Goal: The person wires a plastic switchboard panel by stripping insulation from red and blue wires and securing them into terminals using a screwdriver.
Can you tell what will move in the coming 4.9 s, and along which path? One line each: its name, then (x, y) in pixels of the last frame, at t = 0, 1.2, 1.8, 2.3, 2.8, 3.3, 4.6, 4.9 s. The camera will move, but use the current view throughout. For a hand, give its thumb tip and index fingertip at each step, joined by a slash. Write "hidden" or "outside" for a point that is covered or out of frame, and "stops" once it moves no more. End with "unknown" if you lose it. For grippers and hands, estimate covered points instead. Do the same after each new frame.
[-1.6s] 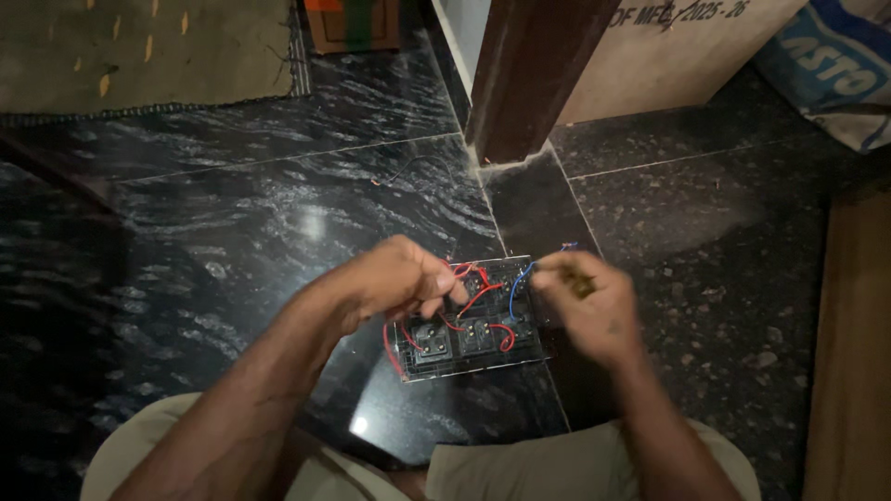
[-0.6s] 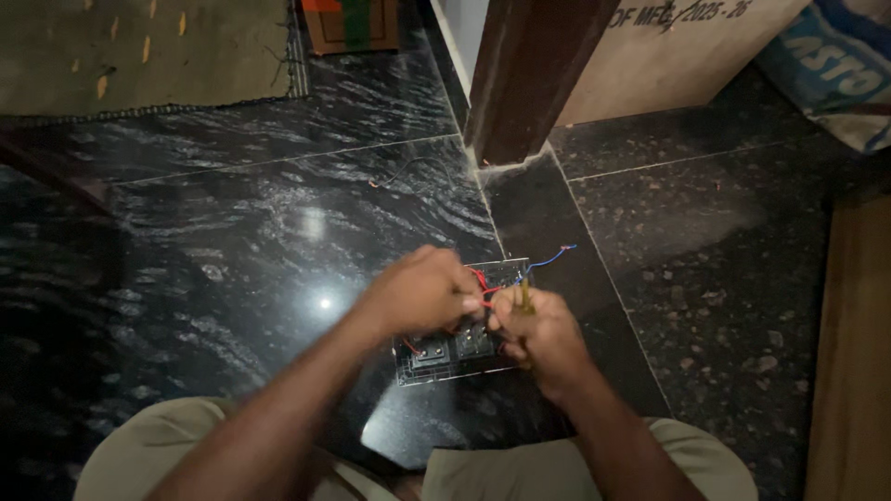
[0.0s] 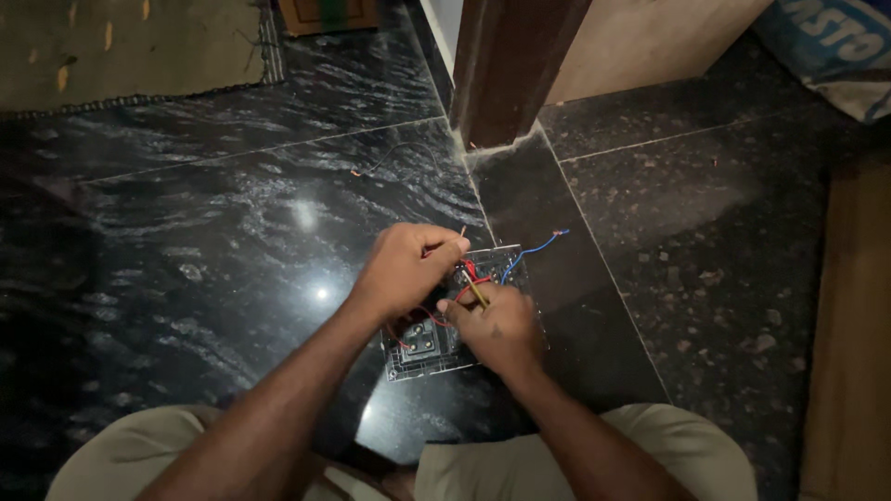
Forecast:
black plastic switchboard panel: (448, 320) (438, 308) (425, 311) (423, 309) (422, 311) stops
yellow screwdriver: (477, 292) (506, 285) (486, 275) (484, 274) (482, 276) (480, 277) (480, 278) (509, 255)
red wire: (461, 257) (486, 272) (459, 261) (457, 259) (458, 262) (459, 261) (459, 263) (458, 272)
left hand: (461, 243)/(457, 244) (475, 269)/(480, 269) (453, 254)/(454, 254) (449, 256)/(452, 256) (447, 257)/(454, 255) (451, 264)/(448, 256) (454, 264)/(449, 260) (449, 272)/(446, 260)
right hand: (442, 308)/(463, 315) (498, 290)/(489, 274) (481, 273)/(467, 254) (480, 275)/(466, 254) (474, 270)/(467, 255) (465, 267)/(462, 258) (462, 269)/(459, 260) (474, 269)/(472, 276)

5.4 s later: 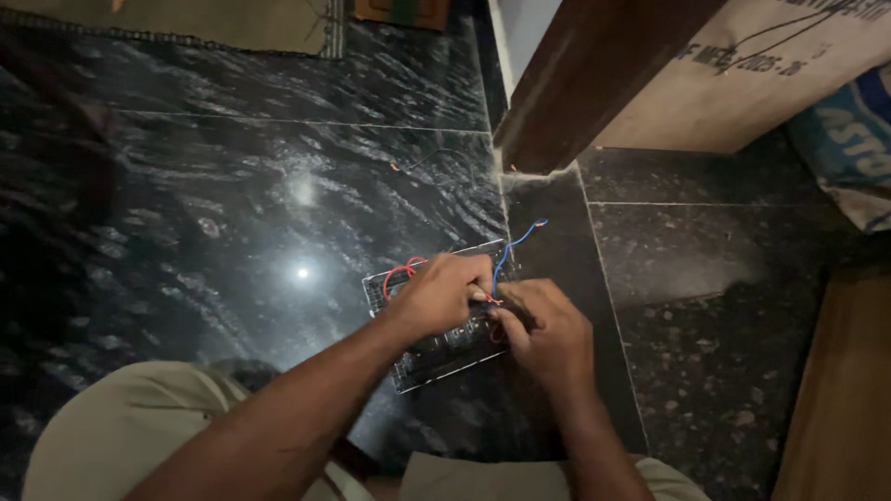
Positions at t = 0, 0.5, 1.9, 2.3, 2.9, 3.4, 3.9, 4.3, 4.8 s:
yellow screwdriver: (518, 309) (518, 318) (527, 307) (525, 304) (538, 308) (530, 312) (518, 322) (518, 317) (551, 311)
left hand: (481, 294)/(480, 289) (482, 289)/(481, 287) (482, 313)/(487, 308) (487, 287)/(484, 282) (494, 291)/(492, 286) (488, 295)/(488, 289) (491, 310)/(497, 308) (488, 300)/(488, 300) (499, 299)/(495, 291)
right hand: (495, 313)/(505, 289) (498, 299)/(498, 295) (502, 312)/(501, 322) (508, 298)/(518, 283) (508, 303)/(506, 302) (511, 313)/(519, 288) (503, 305)/(516, 318) (504, 311)/(508, 295) (508, 311)/(507, 312)

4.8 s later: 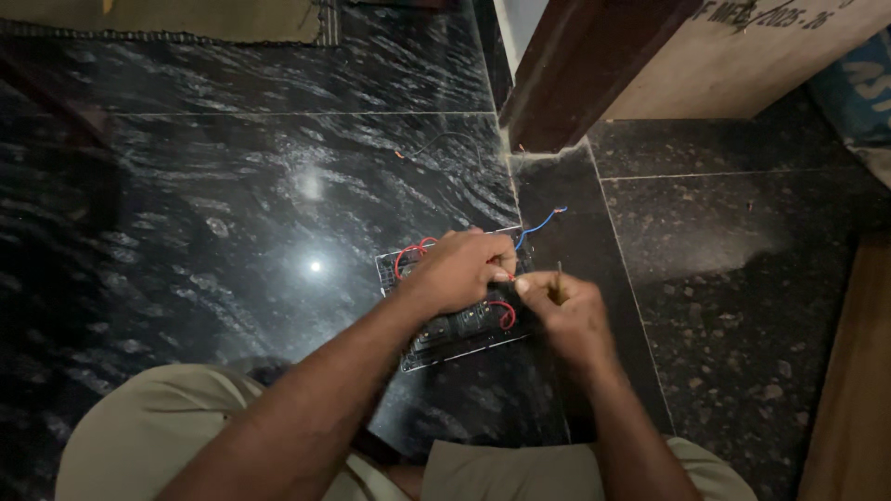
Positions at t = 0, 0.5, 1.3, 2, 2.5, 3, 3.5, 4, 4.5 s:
yellow screwdriver: (560, 284) (524, 296) (549, 283) (533, 301) hidden hidden hidden hidden hidden
red wire: (511, 280) (499, 296) stops
left hand: (506, 274)/(501, 267) (483, 323)/(490, 236) (482, 330)/(495, 245) (480, 330)/(495, 243) (473, 331)/(500, 243) stops
right hand: (516, 286)/(515, 287) (509, 310)/(510, 298) (525, 304)/(529, 273) (519, 313)/(525, 303) (497, 295)/(510, 293) (495, 290)/(497, 285) (499, 297)/(505, 287) (507, 299)/(515, 293) (507, 299)/(507, 292)

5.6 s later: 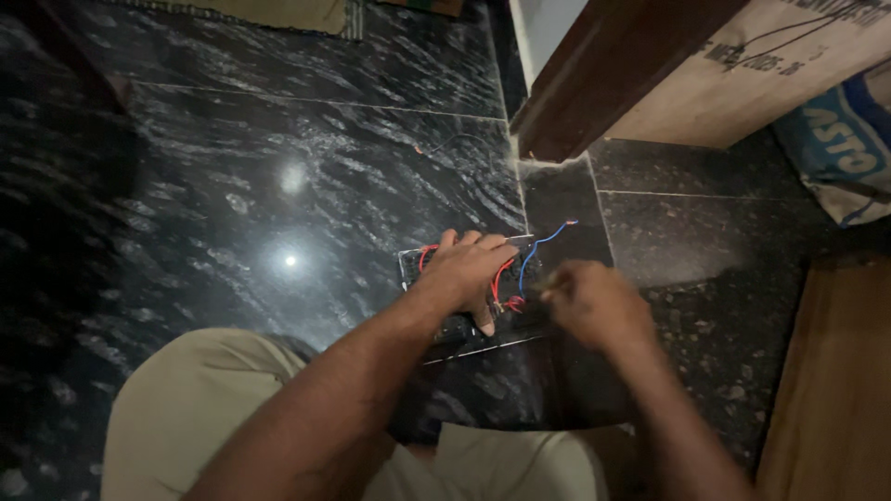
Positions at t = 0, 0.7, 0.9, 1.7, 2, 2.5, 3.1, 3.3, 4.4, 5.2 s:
black plastic switchboard panel: (472, 306) (470, 312) (473, 313) (471, 295) (481, 305) (480, 302) (482, 301) (483, 303) (485, 298) (488, 295)
yellow screwdriver: (555, 285) (532, 288) (550, 284) (544, 284) (553, 288) (542, 293) (549, 298) (548, 296) (533, 303) (540, 303)
red wire: (514, 302) (521, 285) (551, 264) (555, 310) (541, 300) (527, 292) (540, 306) (536, 308) (529, 319) (531, 319)
left hand: (481, 332)/(510, 252) (515, 264)/(509, 263) (511, 215)/(515, 241) (513, 307)/(486, 305) (495, 332)/(486, 298) (485, 335)/(483, 308) (490, 338)/(487, 307) (486, 329)/(489, 308) (501, 332)/(503, 308) (515, 323)/(513, 309)
right hand: (555, 303)/(558, 286) (500, 294)/(505, 298) (519, 299)/(519, 301) (524, 301)/(522, 303) (524, 312)/(527, 312) (529, 303)/(534, 304) (515, 309)/(520, 311) (515, 314)/(519, 313) (526, 321)/(521, 312) (524, 313)/(528, 315)

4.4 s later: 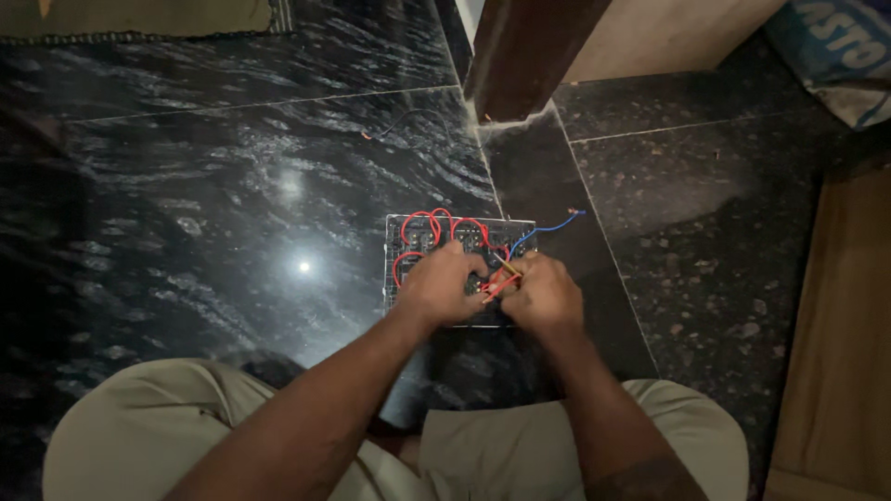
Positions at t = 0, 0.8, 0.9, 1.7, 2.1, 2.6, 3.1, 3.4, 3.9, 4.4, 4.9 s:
yellow screwdriver: (510, 267) (515, 266) (513, 269) (529, 273) (540, 245) (504, 280) (484, 272) hidden hidden hidden hidden
red wire: (503, 285) (503, 286) (504, 292) (499, 277) (511, 270) (486, 277) hidden hidden hidden hidden hidden
left hand: (481, 303)/(480, 277) (490, 292)/(486, 277) (487, 297)/(483, 278) (492, 288)/(472, 267) (486, 294)/(471, 276) (485, 293)/(469, 272) (484, 288)/(470, 272) (480, 286)/(472, 266) (484, 289)/(472, 255) (485, 289)/(474, 270) (481, 284)/(475, 266)
right hand: (504, 287)/(498, 278) (500, 279)/(506, 280) (497, 280)/(503, 280) (503, 285)/(505, 289) (545, 273)/(540, 243) (498, 291)/(496, 272) (483, 278)/(497, 271) (478, 283)/(484, 267) (488, 279)/(480, 267) (482, 276)/(500, 260) (488, 272)/(496, 267)

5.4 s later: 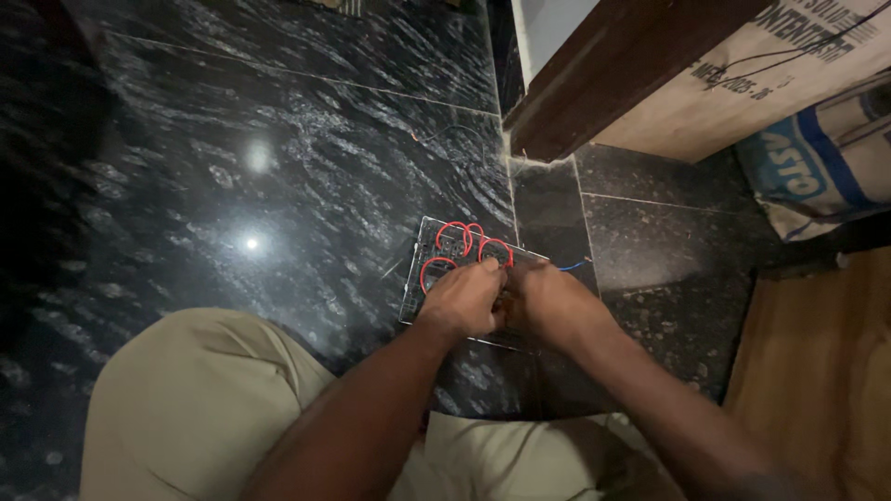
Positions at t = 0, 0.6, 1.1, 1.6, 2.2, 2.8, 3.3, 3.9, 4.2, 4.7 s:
left hand: (504, 312)/(494, 292) (500, 306)/(493, 290) (491, 336)/(498, 296) (494, 335)/(490, 295) (495, 325)/(496, 292) (489, 321)/(491, 294) (491, 331)/(494, 296) (489, 330)/(490, 298) (488, 330)/(488, 296) (446, 242)/(424, 218)
right hand: (510, 302)/(521, 296) (508, 302)/(534, 301) (509, 293)/(534, 287) (518, 306)/(533, 300) (510, 299)/(535, 291) (514, 295)/(536, 287) (525, 313)/(524, 306) (536, 319)/(540, 311) (514, 309)/(526, 301) (518, 300)/(532, 292)

